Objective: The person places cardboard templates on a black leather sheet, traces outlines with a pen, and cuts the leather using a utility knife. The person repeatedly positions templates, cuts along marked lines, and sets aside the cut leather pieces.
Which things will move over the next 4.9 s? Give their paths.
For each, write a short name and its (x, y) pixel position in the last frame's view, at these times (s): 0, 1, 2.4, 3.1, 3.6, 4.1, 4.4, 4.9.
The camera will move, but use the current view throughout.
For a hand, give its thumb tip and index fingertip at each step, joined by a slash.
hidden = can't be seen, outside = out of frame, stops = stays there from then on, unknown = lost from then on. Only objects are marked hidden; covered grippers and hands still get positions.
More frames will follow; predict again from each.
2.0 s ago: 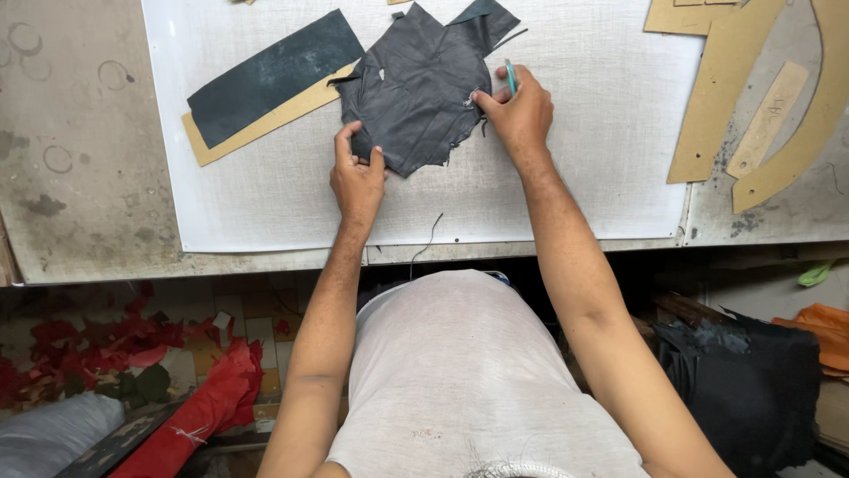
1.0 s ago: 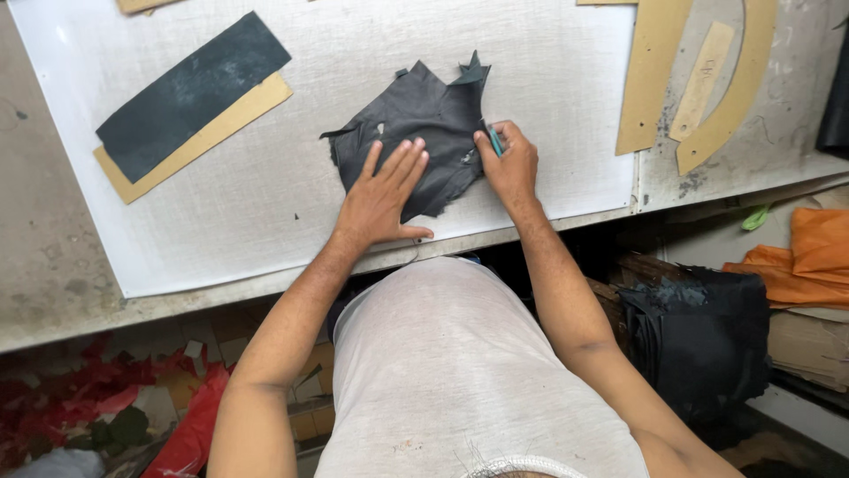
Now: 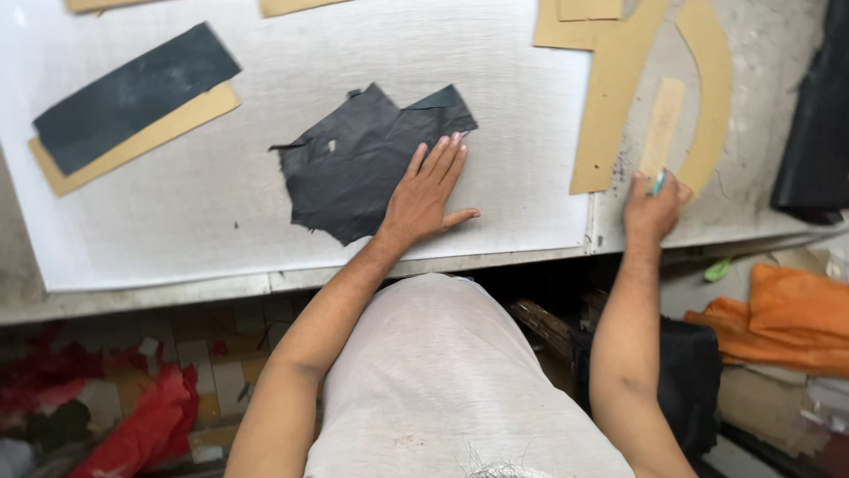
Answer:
irregular black leather scrap: (365, 162) (352, 132) (352, 132) (352, 132) (352, 132) (352, 132) (352, 132) (369, 120)
teal utility knife: (658, 183) (399, 123) (407, 118) (408, 215) (376, 217) (422, 156) (468, 120) (490, 90)
small cardboard strip template with hole: (662, 130) (329, 181) (332, 181) (377, 161) (397, 152) (391, 152) (394, 149) (375, 162)
left hand: (478, 208)/(454, 140) (328, 234)/(319, 215) (386, 238)/(347, 201) (368, 172)/(391, 151) (391, 150)/(421, 125) (381, 160)/(416, 125) (383, 164)/(402, 128) (379, 199)/(369, 176)
right hand: (638, 175)/(669, 170) (382, 130)/(380, 123) (418, 120)/(396, 120) (407, 222)/(398, 201) (387, 226)/(369, 208) (390, 195)/(379, 195) (485, 114)/(469, 108) (461, 96)/(469, 75)

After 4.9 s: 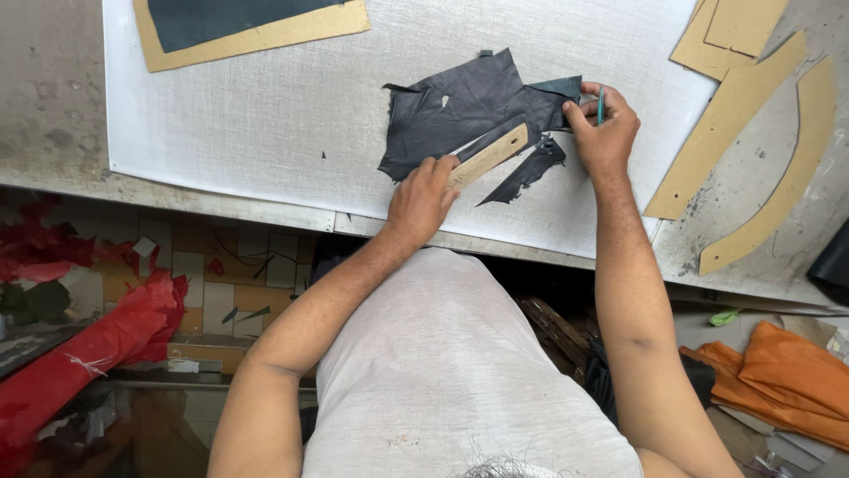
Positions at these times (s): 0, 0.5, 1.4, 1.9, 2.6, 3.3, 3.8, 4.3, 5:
irregular black leather scrap: (464, 106) (484, 126) (453, 93) (483, 72) stops
teal utility knife: (601, 108) (608, 148) (551, 93) (502, 108) (356, 97) (521, 97) (469, 168) (421, 171) (476, 133)
small cardboard strip template with hole: (483, 159) (331, 95) (426, 66) (419, 101) (428, 107) (437, 106) (449, 117) (460, 124) (453, 119)
left hand: (460, 194)/(456, 168) (325, 119)/(323, 122) (386, 97)/(389, 79) (413, 154)/(414, 118) (427, 180)/(404, 137) (461, 134)/(473, 84) (447, 104)/(482, 97) (475, 99)/(495, 97) (457, 103)/(472, 99)
right hand: (567, 105)/(583, 85) (577, 141)/(601, 122) (521, 98)/(533, 95) (482, 109)/(491, 91) (370, 108)/(349, 94) (512, 104)/(516, 78) (468, 175)/(471, 149) (428, 187)/(422, 161) (423, 150)/(409, 141)

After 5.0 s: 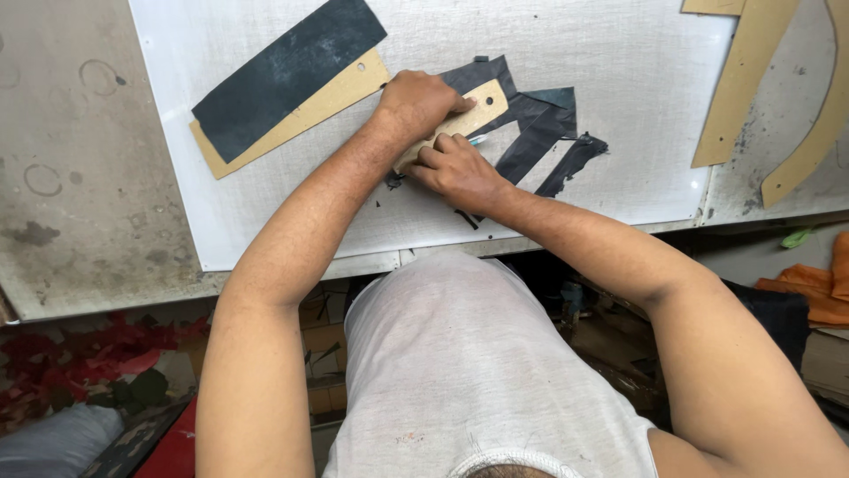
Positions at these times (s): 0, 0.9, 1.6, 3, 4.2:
irregular black leather scrap: (484, 74) (580, 46) hidden hidden hidden
teal utility knife: (471, 142) (660, 98) (653, 164) (777, 123) (815, 192)
small cardboard strip template with hole: (454, 126) (387, 159) (431, 155) (703, 113) (703, 113)
dark green leather panel with matching cardboard template: (291, 84) (291, 84) (291, 84) (291, 84) (663, 103)
long tapered cardboard template: (739, 77) (739, 77) (732, 53) (836, 83) outside
narrow black leather strip: (521, 154) (521, 154) (510, 175) (775, 129) (775, 129)
narrow black leather strip: hidden (412, 113) (484, 148) (712, 95) (712, 95)
small ragged black leather offcut: (573, 163) (573, 163) (573, 163) (382, 293) (378, 280)
left hand: (447, 117)/(463, 107) (384, 174)/(374, 171) (480, 161)/(464, 131) (346, 192)/(356, 177) (417, 104)/(371, 24)
right hand: (425, 171)/(409, 167) (642, 101)/(644, 93) (649, 157)/(711, 150) (781, 136)/(794, 117) (704, 101)/(713, 73)

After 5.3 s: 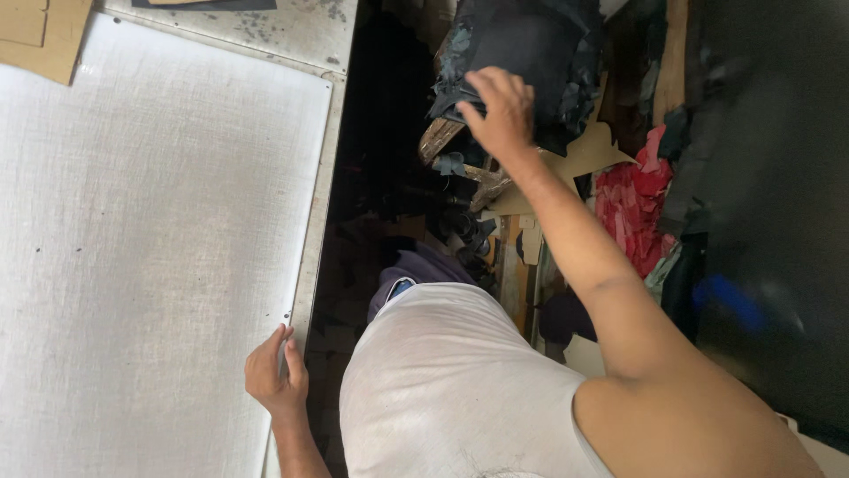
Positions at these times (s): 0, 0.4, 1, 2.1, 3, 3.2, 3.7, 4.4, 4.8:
rectangular black leather sheet: (520, 53) (523, 42) (189, 268) (145, 384) (160, 350) (156, 359) (137, 366) stops
left hand: (289, 335)/(284, 326) (312, 322)/(304, 315) (170, 321)/(161, 316) outside (204, 309)/(127, 342) (280, 227)/(194, 201) (177, 370)/(99, 414) (178, 406)/(120, 448) (170, 415)/(115, 458)
right hand: (460, 106)/(469, 80) (498, 39)/(501, 37) (146, 235)/(137, 223) (211, 240)/(210, 217) (171, 182)/(174, 179) (173, 168)/(166, 164) (215, 63)/(195, 52) outside outside

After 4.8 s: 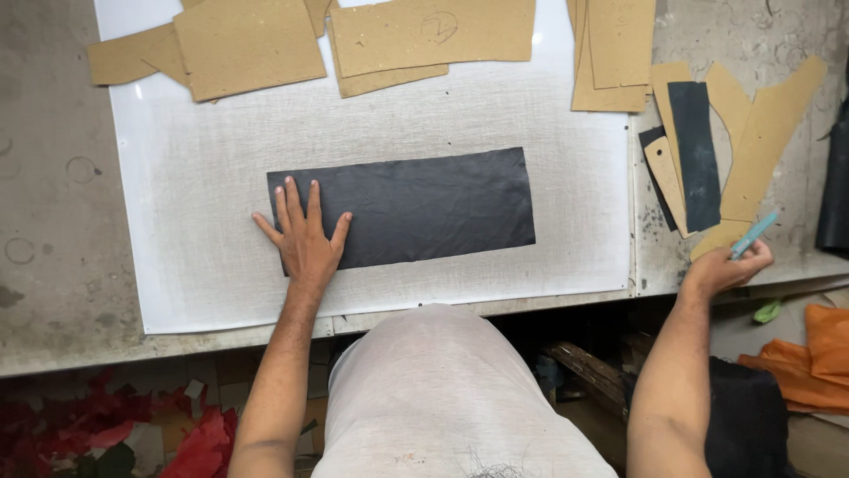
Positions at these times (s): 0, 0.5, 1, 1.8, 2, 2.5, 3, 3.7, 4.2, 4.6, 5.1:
teal utility knife: (753, 235) (582, 212) (615, 185) (557, 232) (562, 230) (461, 237) (541, 196) (509, 188) (507, 186) (511, 190) (506, 185)
wide cardboard template with circled mark: (432, 32) (446, 27) (447, 27) (449, 237) (470, 191) (359, 160) (412, 204) (397, 181) (395, 178) (397, 179) (390, 179)
left hand: (350, 215)/(314, 183) (381, 85)/(367, 15) (393, 92)/(364, 46) (366, 272)/(373, 252) (331, 267)/(329, 251) (383, 232)/(369, 197) (355, 183)/(375, 154) (307, 222)/(304, 211) (296, 233)/(297, 225) stops
right hand: (742, 249)/(758, 236) (560, 200)/(574, 185) (597, 180)/(603, 168) (530, 219)/(532, 211) (547, 208)/(551, 203) (436, 242)/(438, 218) (499, 192)/(512, 169) (486, 189)/(493, 169) stops

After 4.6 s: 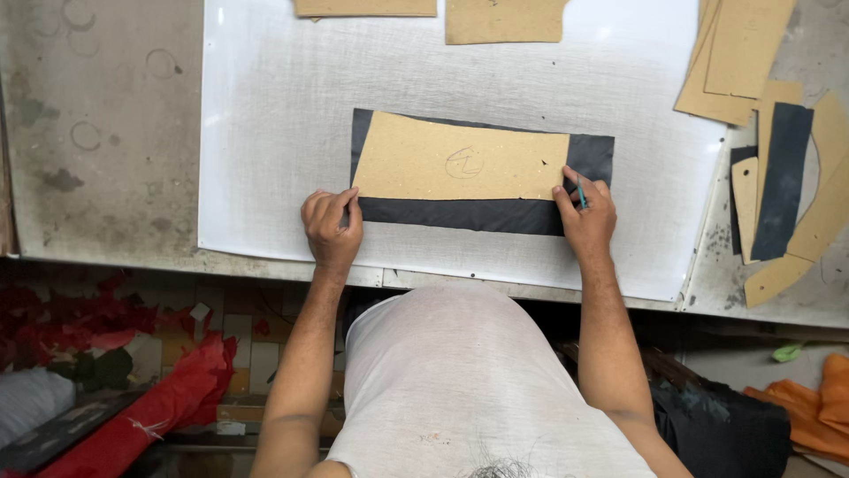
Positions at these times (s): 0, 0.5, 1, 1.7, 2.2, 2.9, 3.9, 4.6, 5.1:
teal utility knife: (581, 194) (576, 187) (557, 156) (601, 155) (639, 218) (636, 229) (633, 217) (641, 216) (641, 215)
wide cardboard template with circled mark: (463, 161) (455, 159) (454, 164) (461, 163) (471, 165) (468, 172) outside (541, 7) (541, 7)
broad squarish cardboard template: (365, 7) (365, 7) (365, 7) (365, 7) (365, 7) (365, 7) (365, 7) outside outside
left hand: (351, 200)/(352, 193) (353, 196)/(357, 192) (410, 227)/(406, 205) (443, 229)/(435, 202) (452, 229)/(435, 193) (444, 234)/(429, 199) (473, 29)/outside outside outside
right hand: (554, 188)/(563, 169) (555, 186)/(563, 165) (556, 166)/(558, 143) (585, 147)/(575, 140) (624, 205)/(624, 197) (619, 215)/(618, 207) (625, 197)/(622, 187) (627, 201)/(626, 192) (627, 201)/(626, 192)

